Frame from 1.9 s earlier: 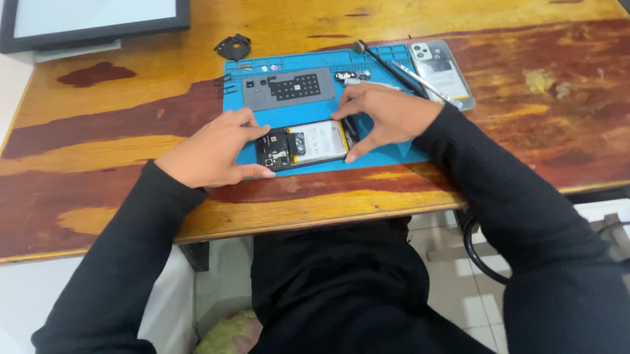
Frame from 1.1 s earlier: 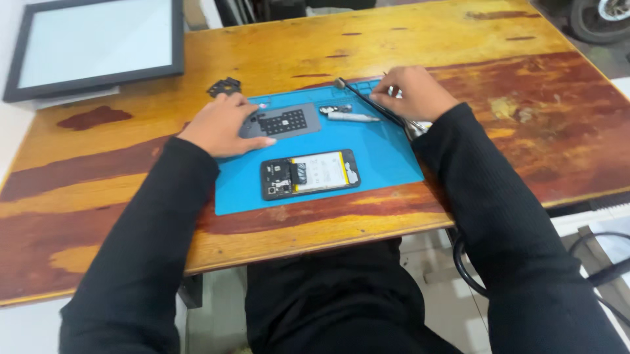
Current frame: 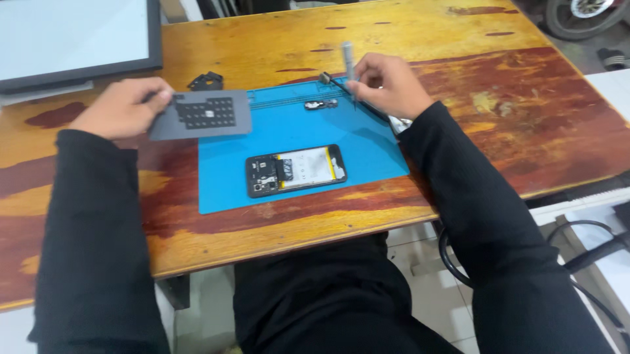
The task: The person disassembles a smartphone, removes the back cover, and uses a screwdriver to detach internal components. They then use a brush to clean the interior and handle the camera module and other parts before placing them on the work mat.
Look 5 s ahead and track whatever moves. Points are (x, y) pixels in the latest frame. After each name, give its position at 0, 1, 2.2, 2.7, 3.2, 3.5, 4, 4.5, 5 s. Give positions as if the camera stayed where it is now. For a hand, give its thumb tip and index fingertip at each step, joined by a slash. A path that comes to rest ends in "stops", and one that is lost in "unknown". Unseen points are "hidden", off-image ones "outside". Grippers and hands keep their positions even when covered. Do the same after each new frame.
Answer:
gray phone back cover: (200, 115) (204, 142) stops
silver precision screwdriver: (349, 69) (337, 105) (327, 117) (348, 99) (342, 111) (342, 104) stops
small black speaker module: (321, 103) (320, 99) (307, 121) (329, 100) (326, 107) (327, 109) (339, 109) stops
left hand: (170, 95)/(170, 100) (265, 133)/(260, 118) (305, 117)/(302, 115) (301, 124)/(298, 117) (288, 115)/(292, 109) (287, 117)/(283, 113) (289, 110)/(291, 118) (281, 104)/(289, 117) (285, 107)/(291, 120)
right hand: (351, 87)/(358, 83) (333, 102)/(332, 96) (333, 121)/(319, 116) (351, 101)/(341, 96) (346, 116)/(334, 106) (345, 110)/(336, 101) (323, 104)/(326, 106) (319, 110)/(322, 98) (319, 110)/(321, 100)

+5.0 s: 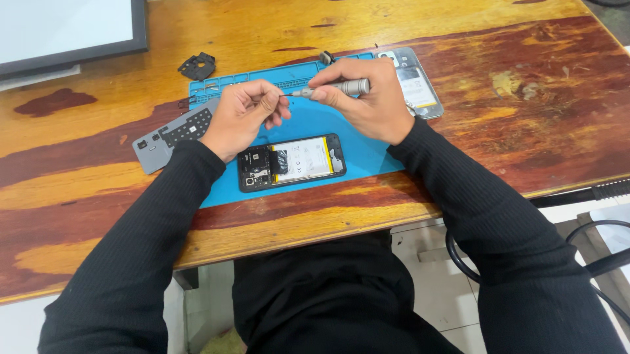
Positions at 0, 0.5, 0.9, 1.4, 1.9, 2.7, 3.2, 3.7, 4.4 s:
silver precision screwdriver: (337, 88) (339, 87) (354, 86) (350, 77) (346, 56) (344, 59) (345, 58) (342, 87) (336, 96)
left hand: (279, 92)/(286, 106) (294, 104)/(293, 108) (332, 127)/(329, 126) (309, 95)/(313, 107) (301, 82)/(305, 102) (300, 82)/(306, 102) (303, 83)/(308, 103) (332, 150)/(333, 134) (334, 165)/(331, 139)
right hand: (313, 95)/(315, 84) (319, 77)/(328, 90) (332, 69)/(353, 93) (330, 74)/(354, 56) (334, 60)/(374, 28) (334, 64)/(370, 33) (335, 61)/(369, 33) (334, 90)/(343, 53) (328, 102)/(336, 67)

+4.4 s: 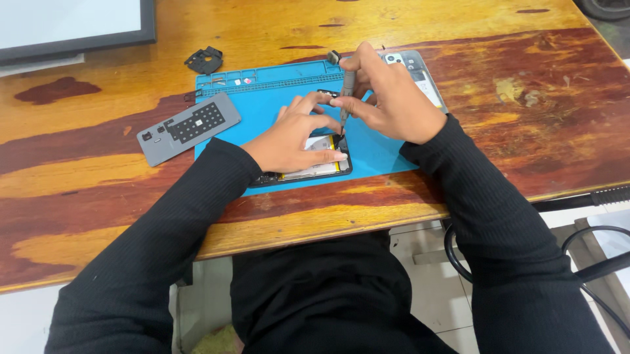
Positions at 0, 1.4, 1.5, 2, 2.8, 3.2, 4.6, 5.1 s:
silver precision screwdriver: (346, 96) (348, 108) (347, 104) (346, 103) (358, 72) (349, 75) (363, 75) (355, 131)
left hand: (341, 164)/(338, 139) (305, 105)/(298, 102) (304, 104)/(296, 102) (303, 87)/(293, 89) (309, 96)/(307, 107) (300, 83)/(300, 101) (330, 122)/(331, 124) (335, 184)/(345, 169)
right hand: (338, 102)/(348, 68) (340, 97)/(347, 81) (343, 110)/(348, 83) (340, 115)/(346, 80) (350, 76)/(372, 46) (349, 78)/(374, 59) (361, 79)/(385, 47) (356, 139)/(353, 104)

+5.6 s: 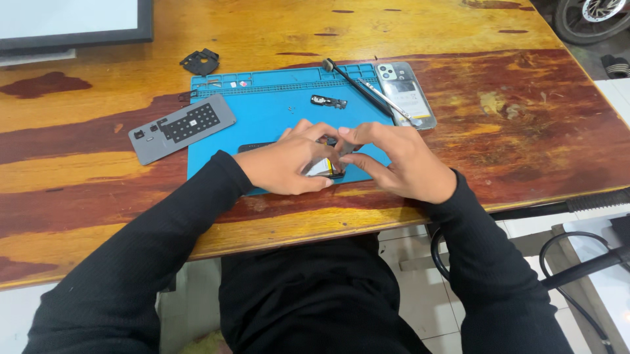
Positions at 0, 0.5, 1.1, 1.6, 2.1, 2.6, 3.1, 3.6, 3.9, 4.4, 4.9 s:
silver precision screwdriver: (341, 150) (354, 147) (352, 150) (351, 153) (365, 139) (368, 119) (367, 120) (297, 75) (244, 109) (238, 120) (239, 130)
left hand: (325, 188)/(337, 172) (305, 76)/(307, 71) (321, 77)/(312, 76) (306, 95)/(297, 102) (320, 106)/(319, 122) (321, 107)/(324, 126) (322, 107)/(324, 127) (265, 103)/(270, 111) (233, 160)/(242, 144) (237, 161)/(244, 149) (232, 155)/(240, 141)
right hand: (348, 161)/(349, 138) (359, 136)/(366, 135) (357, 150)/(356, 132) (362, 150)/(358, 140) (364, 147)/(373, 119) (373, 124)/(399, 96) (370, 126)/(400, 107) (305, 85)/(317, 45) (240, 113)/(233, 81) (235, 125)/(225, 96) (235, 126)/(226, 108)

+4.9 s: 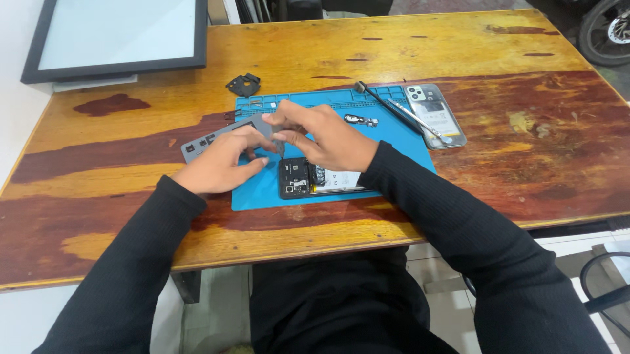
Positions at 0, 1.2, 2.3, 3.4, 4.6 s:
silver precision screwdriver: (279, 140) (279, 138) hidden hidden (334, 66)
left hand: (267, 165)/(274, 151) (267, 167)/(276, 152) (290, 194)/(285, 153) (300, 113)/(308, 117) (286, 99)/(292, 110)
right hand: (275, 136)/(268, 120) (276, 132)/(279, 121) (331, 123)/(328, 119) (311, 116)/(309, 109) (336, 67)/(333, 59)

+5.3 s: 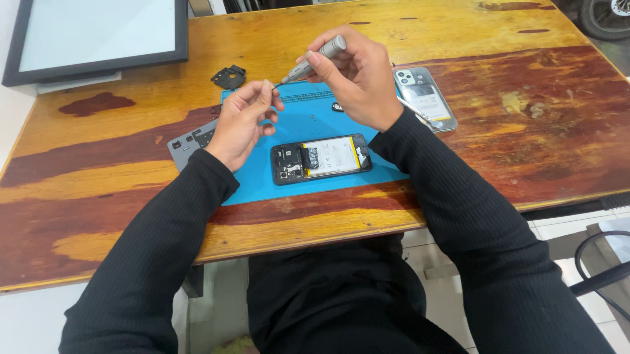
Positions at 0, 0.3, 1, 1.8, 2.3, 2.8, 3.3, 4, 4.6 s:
silver precision screwdriver: (313, 61) (314, 60) (314, 66) (278, 154) (272, 160) (271, 157) (274, 155) (356, 47) (327, 107)
left hand: (268, 86)/(277, 99) (269, 87)/(276, 99) (281, 110)/(280, 115) (273, 190)/(275, 180) (269, 183)/(261, 173) (260, 147)/(260, 140) (264, 141)/(266, 134) (275, 143)/(279, 135) (276, 145)/(280, 136)
right hand: (313, 58)/(312, 52) (314, 56)/(312, 51) (314, 61)/(338, 33) (274, 151)/(275, 126) (269, 163)/(270, 140) (267, 147)/(273, 139) (270, 145)/(276, 137) (337, 37)/(332, 25) (321, 118)/(318, 113)

